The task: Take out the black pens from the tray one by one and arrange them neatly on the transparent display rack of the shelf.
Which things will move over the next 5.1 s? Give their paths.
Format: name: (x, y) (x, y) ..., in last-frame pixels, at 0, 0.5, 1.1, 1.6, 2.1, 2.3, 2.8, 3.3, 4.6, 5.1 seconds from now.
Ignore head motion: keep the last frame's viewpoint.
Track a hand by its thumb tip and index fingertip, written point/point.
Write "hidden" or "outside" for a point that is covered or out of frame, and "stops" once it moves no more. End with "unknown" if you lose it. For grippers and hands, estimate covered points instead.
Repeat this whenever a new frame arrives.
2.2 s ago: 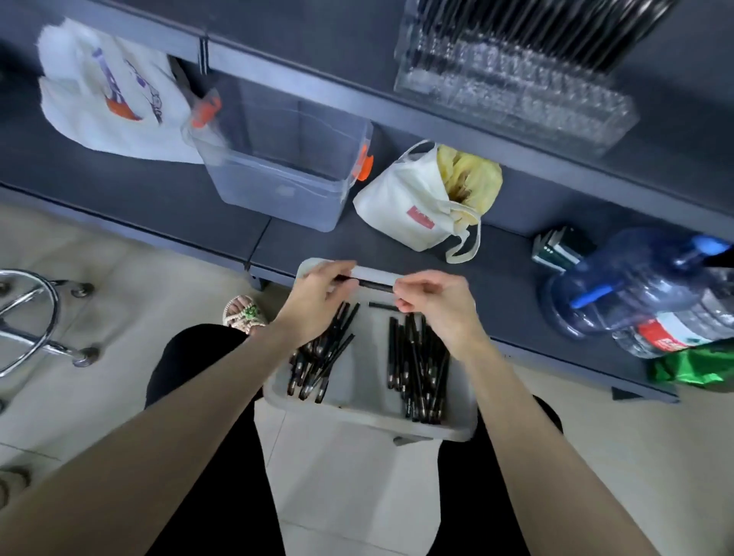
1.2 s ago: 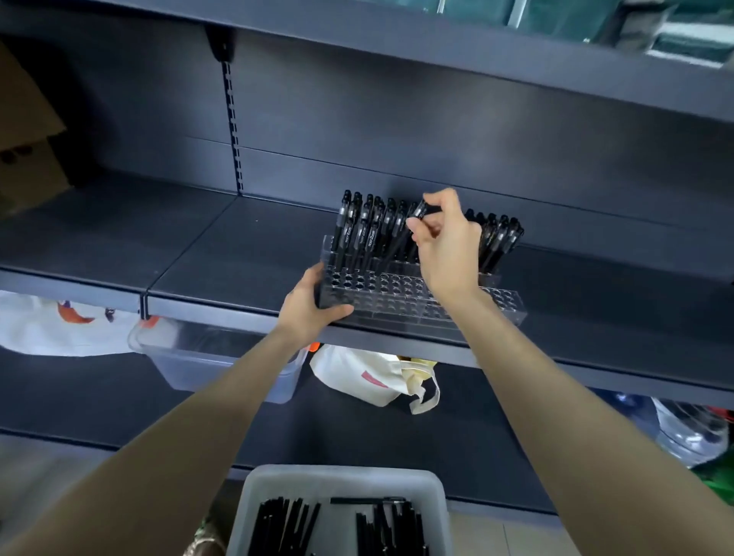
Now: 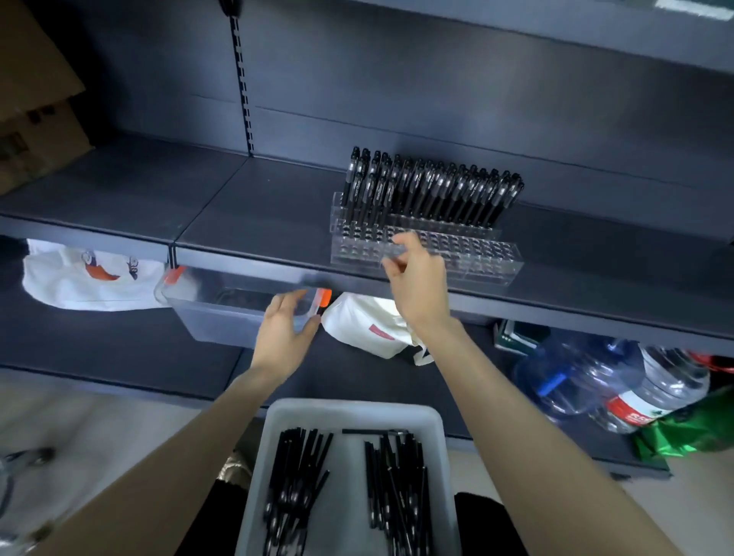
black pen: (307, 509) (307, 509) (302, 502) (330, 448) (379, 357) (405, 289) (420, 190) (405, 196) hidden hidden
left hand: (317, 312)/(304, 288) (275, 467)/(250, 444) (266, 481)/(249, 462) (297, 447)/(280, 425) (342, 342)/(342, 350) (362, 294)/(363, 301) (364, 253)/(331, 214) (356, 255)/(335, 221) (279, 450)/(263, 427) (259, 485)/(251, 468)
right hand: (388, 256)/(393, 237) (327, 453)/(336, 440) (297, 505)/(308, 497) (335, 456)/(331, 440) (404, 358)/(408, 346) (425, 276)/(444, 263) (435, 171)/(443, 159) (422, 181)/(414, 168) (351, 404)/(353, 391) (304, 496)/(317, 486)

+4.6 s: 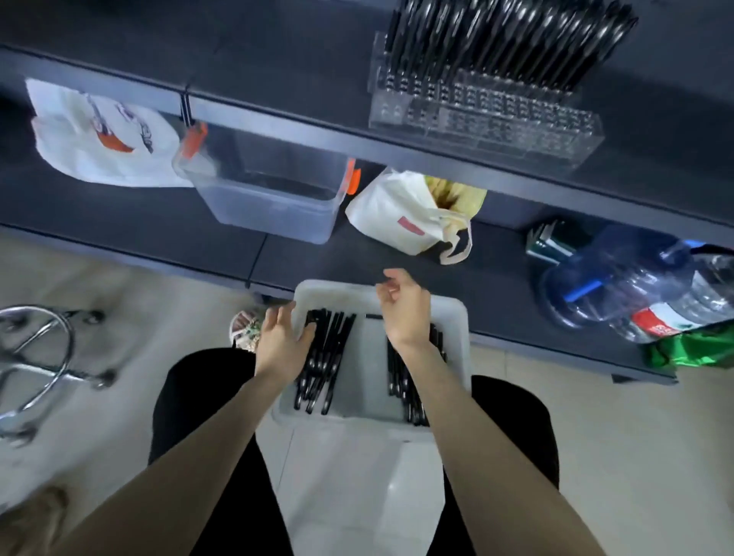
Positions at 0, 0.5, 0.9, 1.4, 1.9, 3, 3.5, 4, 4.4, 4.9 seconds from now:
black pen: hidden hidden (331, 369) (367, 331) (463, 173) (488, 37) hidden hidden hidden hidden
bunch of black pens: (413, 378) (413, 378) (413, 378) (413, 378) (413, 378) (413, 378) (413, 378) (413, 378) (409, 364) (370, 352)
left hand: (309, 322)/(292, 302) (290, 350)/(282, 337) (287, 352)/(284, 341) (328, 315)/(321, 303) (408, 177)/(406, 180) (411, 114)/(376, 71) (375, 164)/(346, 125) (325, 370)/(299, 339) (321, 379)/(287, 347) (321, 378)/(287, 348)
right hand: (381, 285)/(383, 274) (330, 364)/(342, 358) (327, 359)/(331, 370) (372, 343)/(364, 338) (492, 177)/(504, 158) (498, 22)/(500, 3) (490, 96)/(495, 73) (415, 357)/(421, 347) (401, 378)/(428, 358) (384, 378)/(396, 364)

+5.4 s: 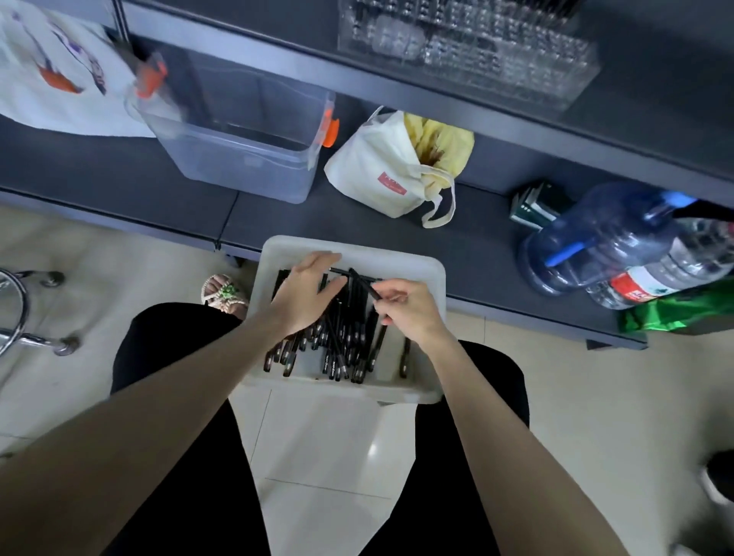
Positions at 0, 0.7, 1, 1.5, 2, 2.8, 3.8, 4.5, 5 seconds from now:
black pen: (365, 280) outside outside outside outside hidden hidden hidden hidden
black pen: hidden hidden hidden hidden hidden hidden (357, 296) (491, 19) outside
left hand: (341, 274)/(337, 251) (395, 19)/(388, 21) (397, 27)/outside (387, 40)/outside (380, 50)/outside (284, 328)/(260, 294) (305, 308)/(284, 271) (420, 65)/(417, 59) (409, 19)/outside
right hand: (377, 305)/(370, 289) outside outside outside outside (354, 319)/(366, 309) (364, 313)/(367, 306) outside outside

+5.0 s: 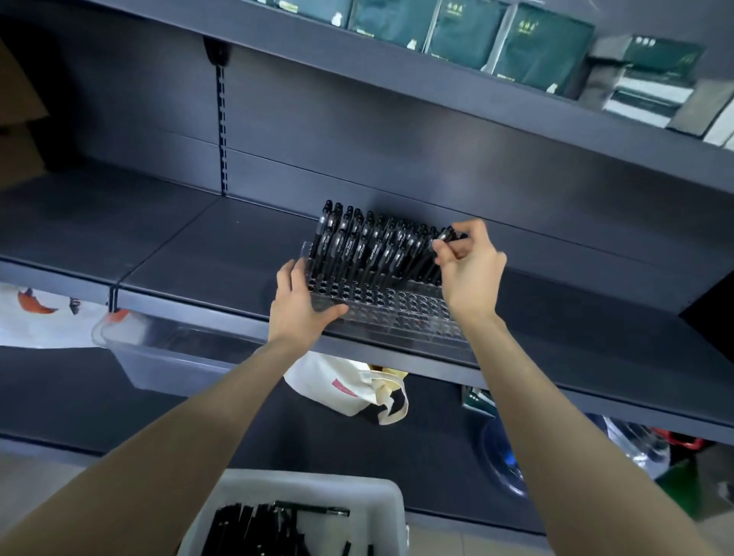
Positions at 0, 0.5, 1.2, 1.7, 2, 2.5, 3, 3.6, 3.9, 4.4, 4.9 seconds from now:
black pen: (428, 256) (411, 260) (410, 263) hidden hidden hidden hidden hidden hidden hidden hidden
black pen: hidden hidden hidden hidden hidden outside outside (387, 407) (421, 328) (438, 265) (426, 266)
left hand: (346, 302)/(302, 256) (338, 308)/(300, 266) (333, 309)/(291, 262) (253, 478)/(230, 437) outside outside outside/(202, 543) (337, 424)/(344, 429) (378, 351)/(374, 350) (346, 306)/(298, 269) (340, 304)/(302, 271)
right hand: (439, 237)/(450, 227) (425, 260)/(423, 240) (418, 267)/(421, 241) (354, 428)/(357, 407) outside/(314, 549) outside outside (405, 397)/(415, 386) (441, 315)/(460, 303) (456, 249)/(468, 237) (437, 261)/(436, 243)

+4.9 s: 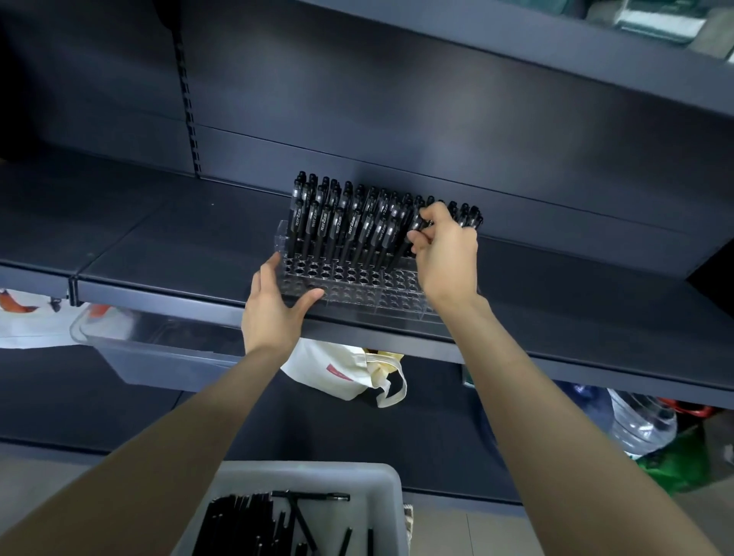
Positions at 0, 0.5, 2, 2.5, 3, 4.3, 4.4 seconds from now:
black pen: hidden hidden outside (301, 489) (400, 322) (417, 238) (417, 238)
left hand: (320, 284)/(276, 251) (313, 289)/(267, 244) outside (266, 484)/(272, 461) (359, 355)/(359, 344) (321, 288)/(277, 251) (321, 287)/(277, 251)
right hand: (422, 231)/(421, 211) (419, 244)/(420, 216) outside (324, 499)/(326, 487) (417, 306)/(443, 289) (423, 241)/(424, 219) (425, 243)/(425, 221)

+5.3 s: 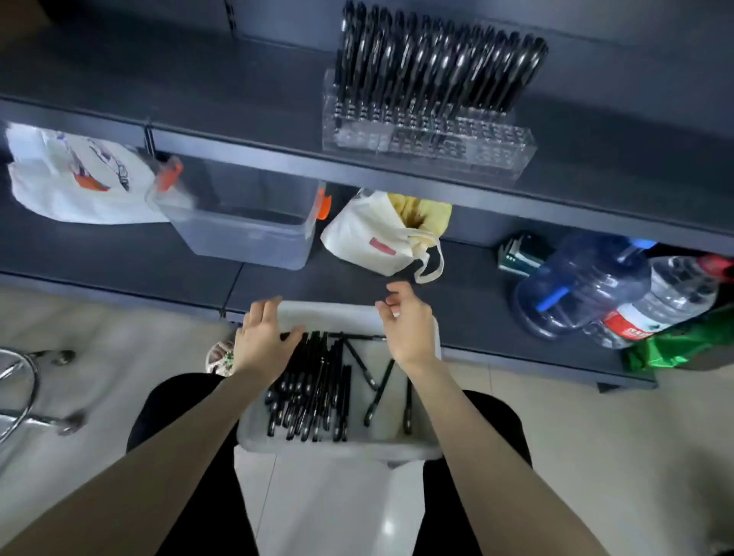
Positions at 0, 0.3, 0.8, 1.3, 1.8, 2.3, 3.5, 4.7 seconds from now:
black pen: (338, 405) (338, 405) (331, 399) (340, 343) (449, 167) (521, 56) (487, 66) (477, 72)
left hand: (300, 321)/(274, 294) (287, 392)/(256, 362) (290, 379)/(258, 359) (320, 321)/(316, 304) (391, 190)/(387, 182) (384, 135)/(327, 90) (372, 141)/(328, 94) (370, 142)/(326, 94)
right hand: (381, 301)/(387, 288) (344, 383)/(358, 368) (330, 401)/(336, 399) (360, 353)/(359, 341) (470, 152)/(498, 132) (533, 39)/(558, 18) (499, 78)/(496, 44) (474, 45)/(473, 39)

